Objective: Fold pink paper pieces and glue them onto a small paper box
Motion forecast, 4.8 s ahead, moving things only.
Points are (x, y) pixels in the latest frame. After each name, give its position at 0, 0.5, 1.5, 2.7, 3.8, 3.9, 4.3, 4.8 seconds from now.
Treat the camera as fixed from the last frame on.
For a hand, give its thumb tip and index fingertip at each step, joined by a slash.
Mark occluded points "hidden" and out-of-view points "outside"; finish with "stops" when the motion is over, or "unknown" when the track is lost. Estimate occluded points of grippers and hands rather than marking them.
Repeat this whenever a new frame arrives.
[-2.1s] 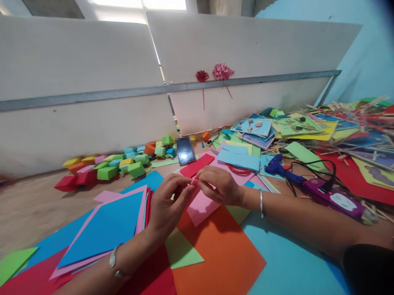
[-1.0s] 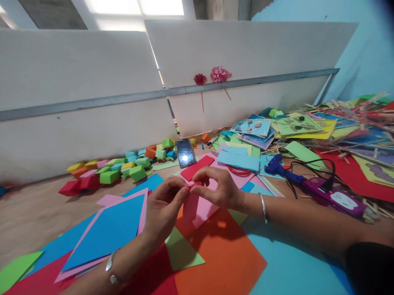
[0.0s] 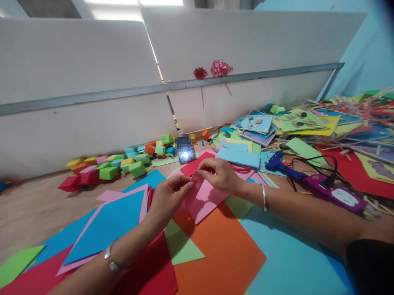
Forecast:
folded pink paper: (193, 187) (192, 154) (191, 177) (189, 178) (191, 182) (191, 181) (199, 179) (201, 193)
left hand: (197, 184)/(194, 185) (192, 177)/(188, 175) (196, 182)/(196, 180) (193, 182)/(194, 183) (195, 186)/(197, 188) (194, 186)/(196, 188) (200, 197)/(196, 189) (199, 211)/(190, 203)
right hand: (199, 172)/(199, 176) (203, 162)/(205, 162) (194, 167)/(187, 166) (197, 170)/(195, 175) (194, 173)/(195, 181) (195, 173)/(194, 180) (208, 166)/(205, 161) (213, 182)/(212, 185)

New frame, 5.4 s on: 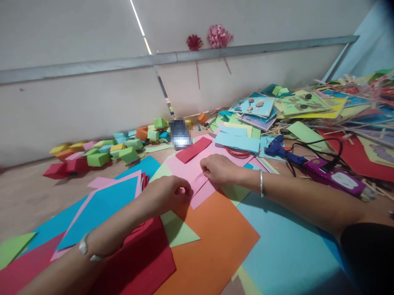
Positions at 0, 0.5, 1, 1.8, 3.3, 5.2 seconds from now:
folded pink paper: (198, 184) (198, 183) (202, 180) (203, 178) (192, 195) (195, 175)
left hand: (185, 196)/(188, 201) (183, 198)/(189, 207) (193, 192)/(194, 194) (200, 187)/(204, 186) (179, 213)/(193, 197) (188, 185)/(190, 171)
right hand: (209, 171)/(206, 174) (207, 173)/(208, 173) (209, 173)/(209, 174) (207, 180)/(212, 172) (203, 192)/(200, 195) (209, 167)/(201, 173)

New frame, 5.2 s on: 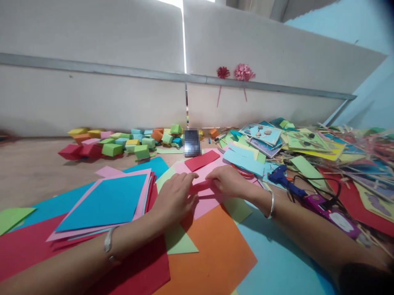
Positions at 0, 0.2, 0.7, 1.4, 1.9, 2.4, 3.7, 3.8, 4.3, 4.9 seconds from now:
folded pink paper: (201, 185) (196, 171) (196, 166) (199, 181) (202, 180) (197, 177) (195, 177) (193, 175) (196, 177) (204, 184)
left hand: (194, 193)/(197, 180) (197, 176)/(189, 164) (189, 171)/(180, 161) (200, 183)/(196, 186) (197, 179)/(192, 188) (189, 162)/(190, 166) (198, 183)/(198, 175) (192, 178)/(191, 173) (193, 182)/(193, 174) (191, 178)/(189, 182)
right hand: (215, 180)/(207, 184) (212, 170)/(201, 166) (208, 170)/(203, 161) (201, 182)/(194, 172) (197, 187)/(196, 174) (202, 178)/(201, 167) (208, 180)/(209, 184) (212, 174)/(213, 176) (219, 174)/(215, 171) (214, 176)/(217, 177)

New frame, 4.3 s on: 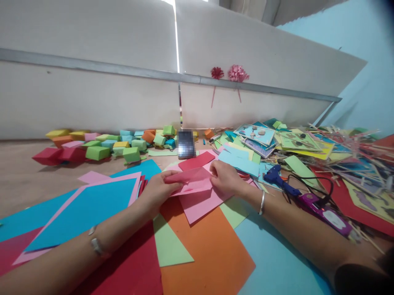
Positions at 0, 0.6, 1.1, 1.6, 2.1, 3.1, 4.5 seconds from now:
folded pink paper: (191, 180) (199, 187) (201, 195) (199, 192) (193, 197) (194, 207) (194, 175)
left hand: (188, 185)/(187, 177) (185, 181)/(183, 185) (194, 195)/(203, 192) (176, 189)/(179, 197) (179, 188)/(177, 182) (166, 205)/(167, 212) (191, 178)/(190, 170)
right hand: (215, 176)/(210, 172) (209, 178)/(212, 179) (208, 181)/(207, 185) (211, 179)/(209, 183) (209, 184)/(206, 187) (220, 198)/(219, 205) (196, 183)/(199, 182)

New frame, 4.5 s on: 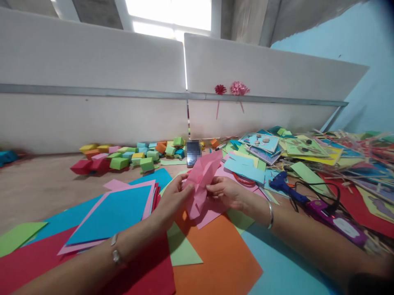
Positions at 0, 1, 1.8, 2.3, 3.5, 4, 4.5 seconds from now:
folded pink paper: (201, 181) (203, 198) (209, 203) (203, 205) (200, 193) (194, 185) (195, 200)
left hand: (199, 184)/(197, 177) (191, 195)/(195, 200) (190, 202)/(195, 202) (181, 212)/(182, 217) (193, 189)/(193, 171) (203, 185)/(201, 182) (205, 191)/(201, 184)
right hand: (204, 189)/(206, 188) (220, 191)/(214, 193) (228, 193)/(223, 190) (222, 194)/(211, 191) (210, 185)/(213, 194) (206, 185)/(210, 184) (201, 196)/(211, 197)

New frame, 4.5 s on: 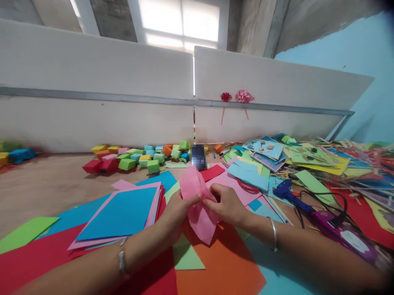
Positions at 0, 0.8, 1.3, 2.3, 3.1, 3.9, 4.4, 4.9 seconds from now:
folded pink paper: (199, 203) (200, 206) (202, 205) (205, 208) (203, 214) (205, 213) (205, 216) (206, 218)
left hand: (210, 195)/(206, 188) (204, 197)/(202, 187) (204, 197)/(200, 183) (200, 191)/(200, 185) (203, 199)/(206, 193) (200, 199)/(202, 188) (202, 202)/(206, 197) (202, 202)/(206, 198)
right hand: (205, 200)/(215, 202) (206, 199)/(211, 204) (211, 192)/(210, 194) (212, 190)/(215, 193) (211, 200)/(213, 206) (216, 197)/(215, 197) (215, 201)/(212, 202) (211, 201)/(206, 190)

